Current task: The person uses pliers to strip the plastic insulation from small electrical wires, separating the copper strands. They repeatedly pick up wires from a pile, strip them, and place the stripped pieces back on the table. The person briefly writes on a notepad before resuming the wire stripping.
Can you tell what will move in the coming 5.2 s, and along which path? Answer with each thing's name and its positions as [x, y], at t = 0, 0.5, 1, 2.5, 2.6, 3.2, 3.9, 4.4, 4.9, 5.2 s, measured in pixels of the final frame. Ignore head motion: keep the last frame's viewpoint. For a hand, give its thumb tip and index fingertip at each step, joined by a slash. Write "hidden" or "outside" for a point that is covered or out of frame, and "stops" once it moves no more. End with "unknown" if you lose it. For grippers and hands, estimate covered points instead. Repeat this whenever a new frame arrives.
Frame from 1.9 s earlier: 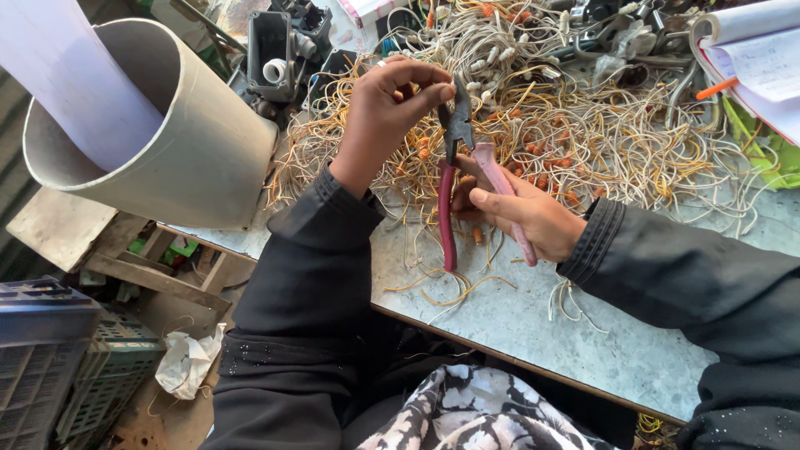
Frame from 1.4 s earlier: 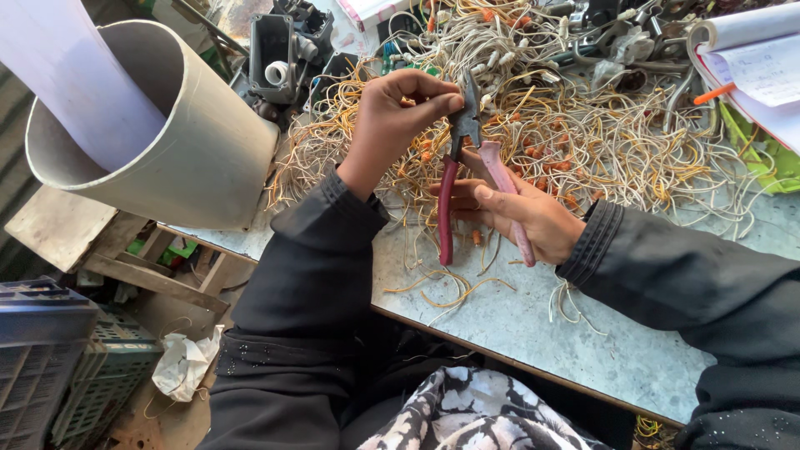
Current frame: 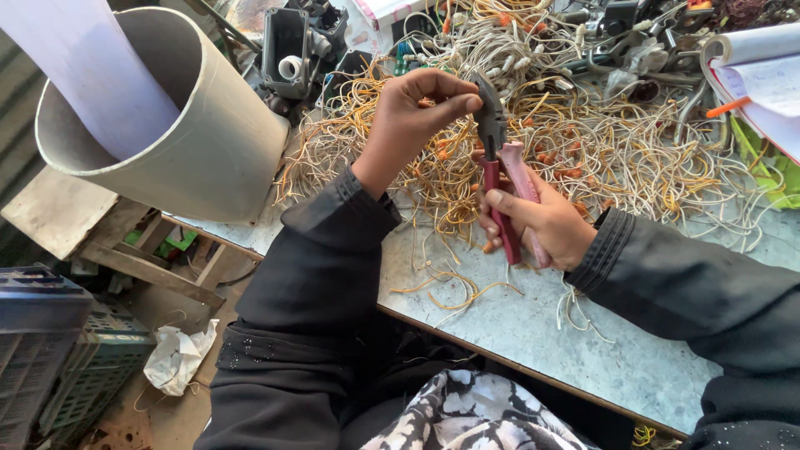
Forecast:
pliers with red and pink handles: [498, 151] [509, 144] [502, 144] [481, 152] [479, 154] [474, 157] [483, 153] [486, 152] [489, 150] [492, 149]
short yellow wire with orange cap: hidden hidden hidden [448, 70] [445, 68] [448, 72] [468, 96] [475, 105] stops
left hand: [474, 102]/[473, 92] [398, 73]/[400, 60] [446, 166]/[450, 134] [443, 73]/[442, 63] [438, 71]/[441, 53] [441, 68]/[439, 50] [461, 100]/[465, 85] [466, 108]/[470, 93] stops
right hand: [491, 198]/[482, 174] [506, 202]/[509, 171] [503, 204]/[491, 155] [497, 216]/[484, 180] [495, 218]/[482, 181] [498, 220]/[480, 181] [502, 215]/[484, 174] [502, 212]/[486, 159] [493, 206]/[487, 162] [491, 206]/[488, 161]

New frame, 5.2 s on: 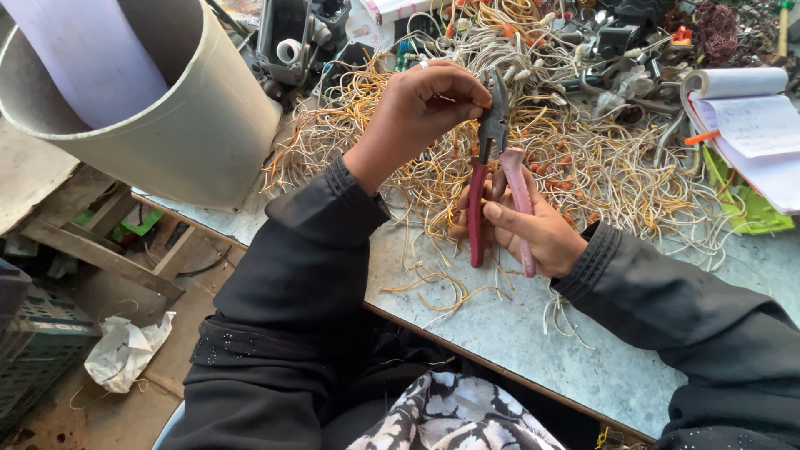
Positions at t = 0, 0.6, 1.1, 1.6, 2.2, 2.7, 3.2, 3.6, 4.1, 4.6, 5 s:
curved yellow wire with orange cap: hidden hidden hidden hidden hidden hidden hidden [443, 102] [434, 78] [459, 105] [481, 84]
left hand: [478, 109]/[483, 99] [479, 107]/[483, 93] [408, 73]/[414, 68] [424, 92]/[421, 84] [430, 73]/[430, 64] [427, 73]/[429, 62] [440, 155]/[450, 127] [441, 91]/[442, 90] [442, 105]/[451, 57] [461, 105]/[450, 99] [461, 103]/[464, 85]
right hand: [490, 210]/[487, 166] [490, 197]/[482, 195] [498, 189]/[482, 186] [495, 188]/[480, 182] [497, 189]/[482, 181] [495, 196]/[486, 198] [497, 194]/[488, 195] [495, 193]/[486, 194] [497, 192]/[486, 193] [495, 190]/[488, 194] [492, 194]/[481, 198]

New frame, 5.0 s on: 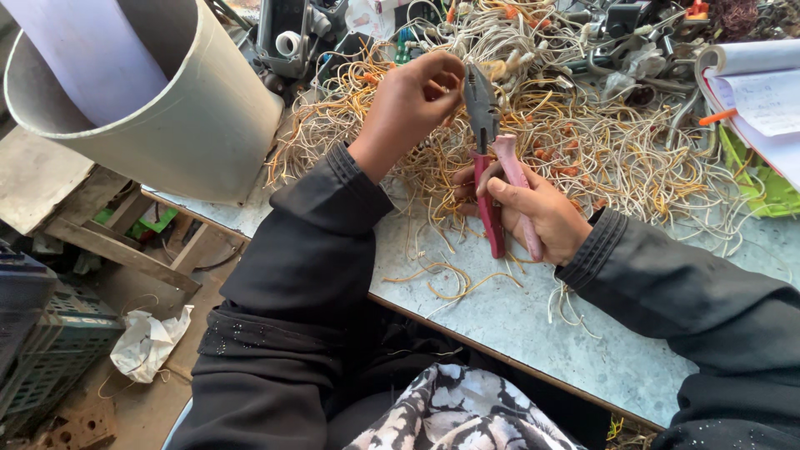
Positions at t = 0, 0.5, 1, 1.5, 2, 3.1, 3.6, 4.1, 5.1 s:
curved yellow wire with orange cap: [480, 71] [462, 60] [456, 64] [446, 74] [456, 68] [461, 68] [467, 81] [458, 60] [446, 71]
left hand: [461, 91]/[463, 73] [447, 63]/[457, 40] [437, 66]/[448, 54] [439, 73]/[455, 62] [451, 75]/[452, 64] [451, 60]/[460, 43] [460, 78]/[469, 65] [453, 54]/[458, 39] [451, 73]/[462, 59]
right hand: [493, 184]/[482, 188] [491, 190]/[474, 183] [494, 189]/[478, 183] [489, 197]/[464, 177] [491, 190]/[470, 172] [494, 185]/[476, 182] [496, 183]/[482, 185] [497, 179]/[473, 173] [491, 194]/[473, 193]

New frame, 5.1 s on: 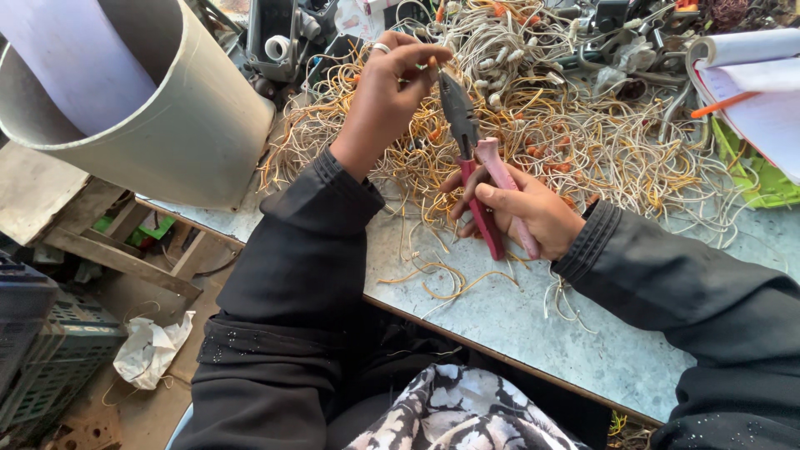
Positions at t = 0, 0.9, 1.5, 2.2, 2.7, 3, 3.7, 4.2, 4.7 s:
pliers with red and pink handles: [474, 149] [466, 156] [478, 146] [488, 133] [485, 132] [486, 131] [494, 137] [495, 141] [516, 125]
curved yellow wire with orange cap: [434, 67] [439, 56] [459, 54] [477, 77] [477, 82] [479, 82] [481, 87] [481, 88] hidden
left hand: [439, 69]/[450, 55] [437, 57]/[439, 33] [446, 56]/[448, 33] [467, 82]/[477, 62] [467, 84]/[477, 65] [467, 83]/[477, 67] [474, 91]/[485, 78] [471, 92]/[480, 78] [405, 60]/[404, 56]
right hand: [483, 190]/[465, 189] [483, 195]/[460, 195] [501, 182]/[457, 169] [517, 166]/[465, 146] [519, 162]/[467, 173] [520, 162]/[475, 174] [502, 169]/[473, 151] [487, 180]/[483, 192] [515, 149]/[495, 169]

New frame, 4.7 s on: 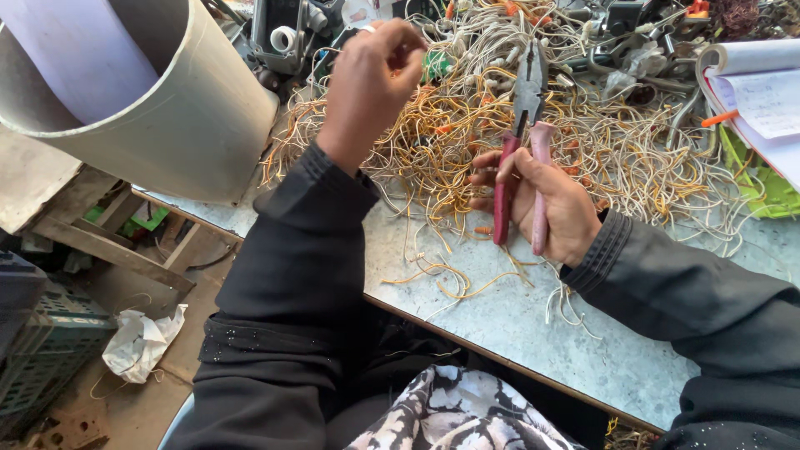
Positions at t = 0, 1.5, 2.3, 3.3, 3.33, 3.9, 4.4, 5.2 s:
pliers with red and pink handles: [526, 129] [472, 189] [489, 153] [488, 152] [488, 152] [487, 152] [490, 150] [494, 149]
long yellow wire with orange cap: hidden [472, 70] [487, 76] [501, 65] [501, 65] [491, 56] [473, 74] [484, 92]
left hand: [415, 59]/[414, 55] [453, 63]/[458, 46] [469, 77]/[469, 56] [467, 72]/[463, 62] [466, 70]/[461, 61] [459, 69]/[457, 56] [462, 75]/[459, 60] [474, 94]/[476, 81]
right hand: [525, 153]/[504, 173] [500, 230]/[455, 223] [519, 176]/[456, 164] stops

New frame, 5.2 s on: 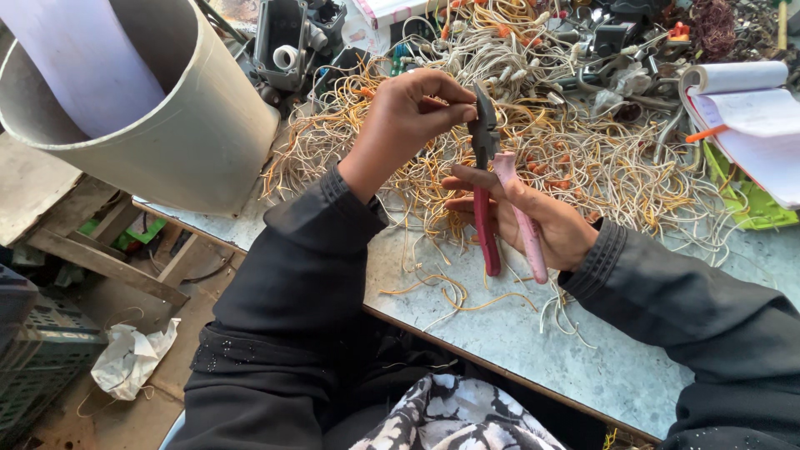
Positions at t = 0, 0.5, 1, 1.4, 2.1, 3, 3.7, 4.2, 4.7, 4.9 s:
pliers with red and pink handles: [489, 164] [493, 164] [498, 162] [496, 161] [497, 163] [505, 154] stops
tangled bunch of yellow wires: hidden hidden hidden hidden hidden [455, 154] [477, 131] [424, 102] [438, 137] [438, 137]
left hand: [470, 112]/[471, 100] [479, 112]/[477, 101] [481, 114]/[480, 100] [478, 115]/[477, 103] [480, 112]/[479, 95] [440, 106]/[446, 94] [467, 152]/[474, 138] [413, 76]/[427, 36] [442, 95]/[456, 80] [442, 114]/[457, 99]
right hand: [514, 183]/[455, 173] [496, 196]/[466, 191] [499, 183]/[476, 193] [494, 182]/[473, 199] [496, 185]/[484, 208] [505, 175]/[493, 204] stops

